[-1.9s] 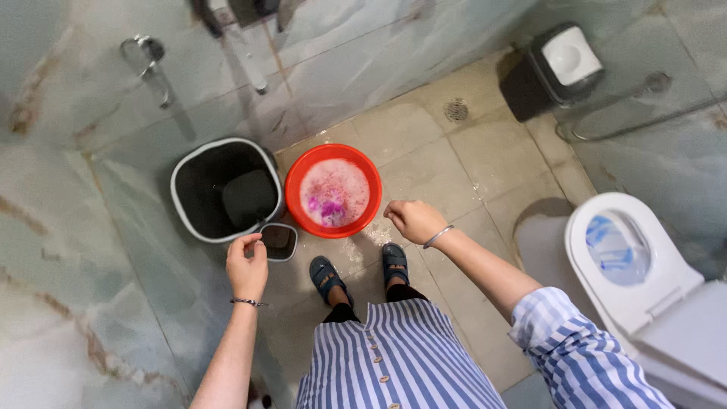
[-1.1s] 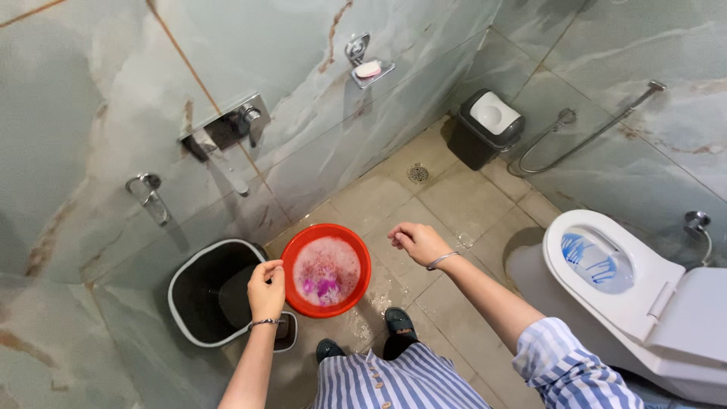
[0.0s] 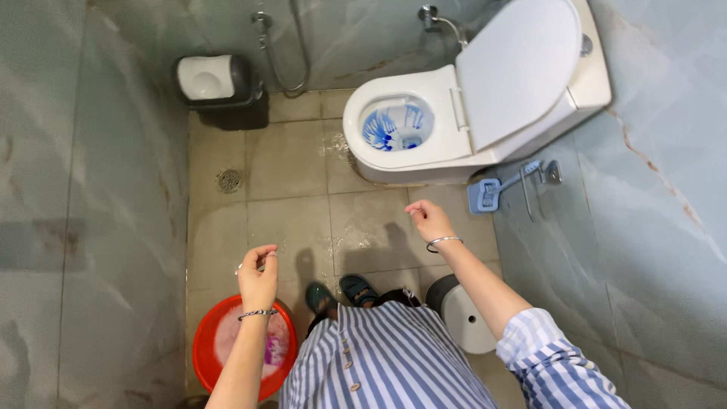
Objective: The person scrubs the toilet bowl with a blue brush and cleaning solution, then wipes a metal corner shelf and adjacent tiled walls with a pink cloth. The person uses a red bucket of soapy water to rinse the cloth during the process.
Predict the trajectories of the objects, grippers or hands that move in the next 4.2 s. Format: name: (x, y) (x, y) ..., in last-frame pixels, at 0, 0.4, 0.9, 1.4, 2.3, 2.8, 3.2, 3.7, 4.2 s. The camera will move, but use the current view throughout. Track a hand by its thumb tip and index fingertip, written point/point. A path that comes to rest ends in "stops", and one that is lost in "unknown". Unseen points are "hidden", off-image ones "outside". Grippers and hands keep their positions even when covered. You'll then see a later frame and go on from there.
blue toilet brush: (511, 182) (511, 182) (511, 182) (511, 182) (509, 199) (524, 202) (536, 242) (471, 232) (399, 146)
left hand: (272, 255)/(273, 250) (301, 205)/(303, 202) (385, 181)/(386, 182) (445, 190)/(445, 191) (443, 195)/(442, 196) (434, 195)/(434, 196) (433, 196)/(433, 197) (394, 185)/(394, 185) (342, 157)/(344, 158)
right hand: (414, 212)/(408, 211) (458, 221)/(453, 220) (519, 212)/(518, 213) (533, 179)/(534, 164) (521, 210)/(528, 208) (540, 221)/(545, 222) (553, 252)/(556, 267) (512, 275)/(506, 279) (403, 171)/(411, 168)

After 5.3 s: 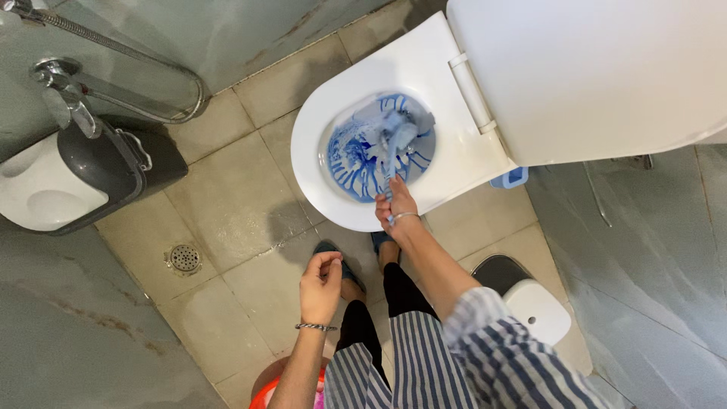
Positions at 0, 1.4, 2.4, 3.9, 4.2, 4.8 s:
blue toilet brush: (391, 162) (369, 175) (371, 205) (360, 217) (342, 183) (346, 185)
left hand: (337, 261)/(338, 255) (337, 261)/(338, 256) (334, 258)/(335, 252) (325, 258)/(327, 253) (314, 245)/(316, 241) (295, 259)/(297, 255)
right hand: (390, 182)/(388, 183) (375, 218)/(377, 200) (389, 245)/(384, 215) (393, 267)/(388, 239) (333, 225)/(346, 203) (333, 231)/(346, 209)

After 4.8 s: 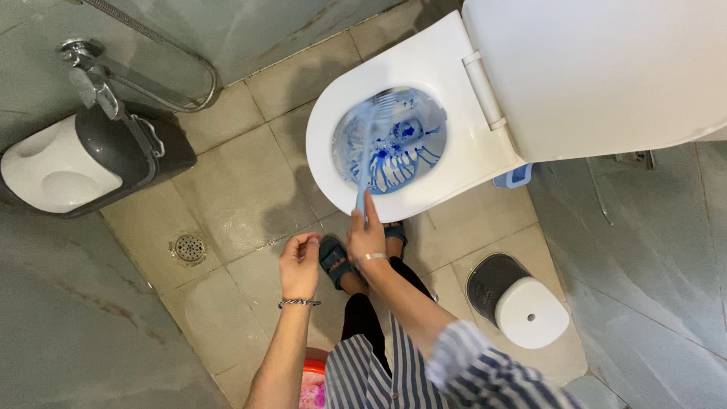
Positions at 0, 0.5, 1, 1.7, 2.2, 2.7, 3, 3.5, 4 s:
blue toilet brush: (365, 170) (389, 181) (400, 156) (448, 184) (447, 161) (444, 156) (421, 154) (425, 160) (402, 184)
left hand: (313, 241)/(315, 237) (309, 251)/(313, 247) (312, 255)/(315, 252) (309, 250)/(312, 246) (312, 245)/(315, 241) stops
right hand: (352, 214)/(364, 194) (386, 219)/(392, 201) (387, 183)/(396, 167) (524, 192)/(473, 184) (520, 141)/(467, 154) (498, 132)/(451, 152) (466, 166)/(424, 163) (454, 194)/(429, 166) (429, 225)/(413, 190)

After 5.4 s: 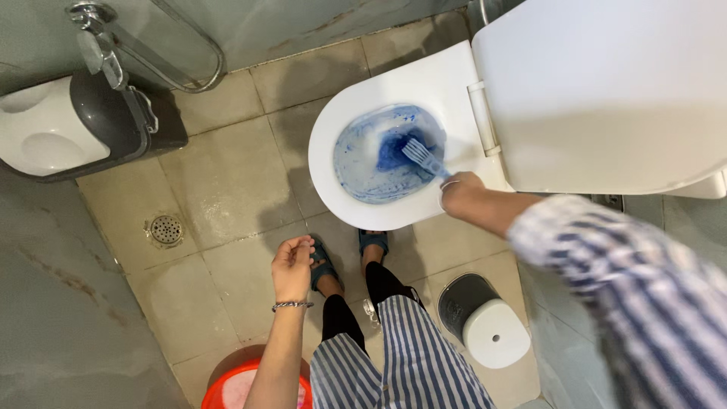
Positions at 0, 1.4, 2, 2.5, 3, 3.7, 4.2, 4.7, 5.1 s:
blue toilet brush: (437, 169) (443, 178) (433, 178) (414, 192) (427, 170) (440, 148) (422, 144) (438, 158) (407, 133)
left hand: (304, 243)/(308, 239) (294, 250)/(299, 247) (292, 254)/(296, 251) (299, 252)/(302, 247) (306, 239)/(309, 237) (334, 212)/(338, 211) (306, 158)/(309, 160) (292, 133)/(296, 138) (298, 140)/(299, 144)
right hand: (469, 208)/(457, 194) (498, 175)/(449, 176) (479, 184)/(436, 180) (468, 215)/(423, 192) (433, 176)/(419, 177) (443, 161)/(444, 172) (430, 148)/(428, 160) (443, 183)/(437, 191) (392, 145)/(407, 134)

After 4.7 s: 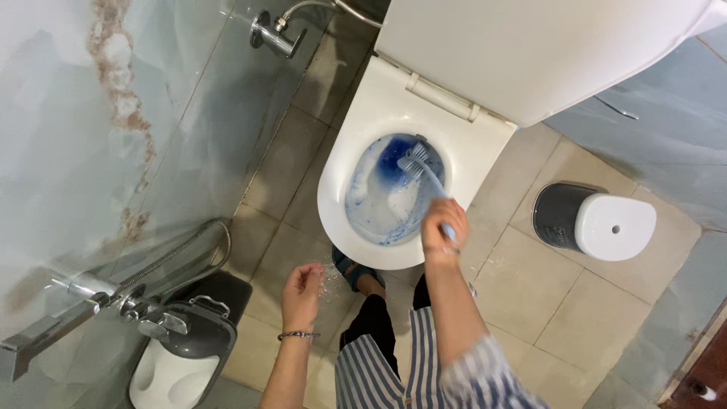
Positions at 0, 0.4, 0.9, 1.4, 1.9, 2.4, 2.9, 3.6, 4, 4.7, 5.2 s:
blue toilet brush: (434, 182) (394, 194) (368, 220) (395, 219) (380, 215) (379, 219) (393, 191) (446, 191) (433, 210) (432, 210) (401, 223)
left hand: (315, 269)/(320, 266) (323, 267)/(326, 265) (339, 264)/(343, 260) (338, 263)/(342, 261) (335, 264)/(338, 262) (338, 256)/(342, 253) (343, 258)/(347, 256) (328, 270)/(332, 265) (324, 275)/(328, 271) (318, 282)/(323, 278) (327, 275)/(332, 272)
right hand: (457, 199)/(457, 209) (392, 217)/(394, 191) (361, 261)/(375, 227) (393, 263)/(394, 226) (384, 264)/(388, 222) (378, 264)/(386, 219) (385, 233)/(392, 200) (479, 221)/(470, 205) (490, 237)/(446, 213) (473, 247)/(446, 216) (409, 236)/(404, 222)

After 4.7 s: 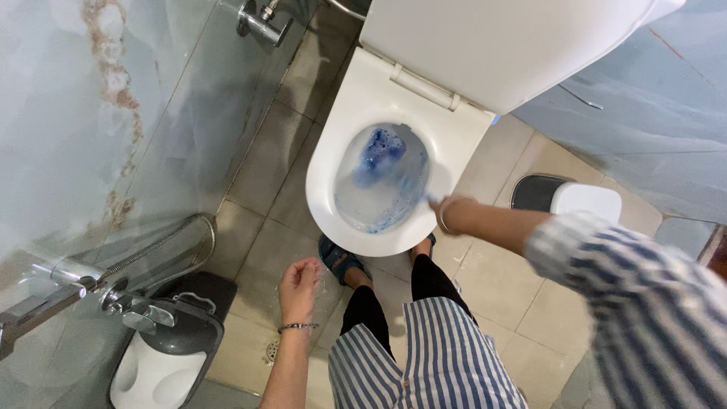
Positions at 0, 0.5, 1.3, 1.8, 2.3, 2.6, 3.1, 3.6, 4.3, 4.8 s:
blue toilet brush: (418, 193) (389, 203) (395, 187) (368, 175) (383, 156) (410, 173) (374, 207) (390, 252) (429, 210) (441, 152)
left hand: (310, 266)/(314, 262) (318, 257)/(323, 255) (332, 265)/(336, 263) (319, 271)/(323, 269) (312, 267)/(315, 264) (310, 270)/(315, 269) (323, 256)/(327, 254) (323, 262)/(328, 260) (327, 269)/(331, 265) (335, 267)/(338, 263)
right hand: (458, 227)/(431, 199) (398, 215)/(392, 203) (404, 183)/(395, 201) (365, 191)/(371, 186) (386, 161)/(391, 174) (416, 180)/(420, 194) (370, 241)/(380, 206) (434, 311)/(412, 268) (500, 189)/(448, 202) (491, 133)/(453, 144)

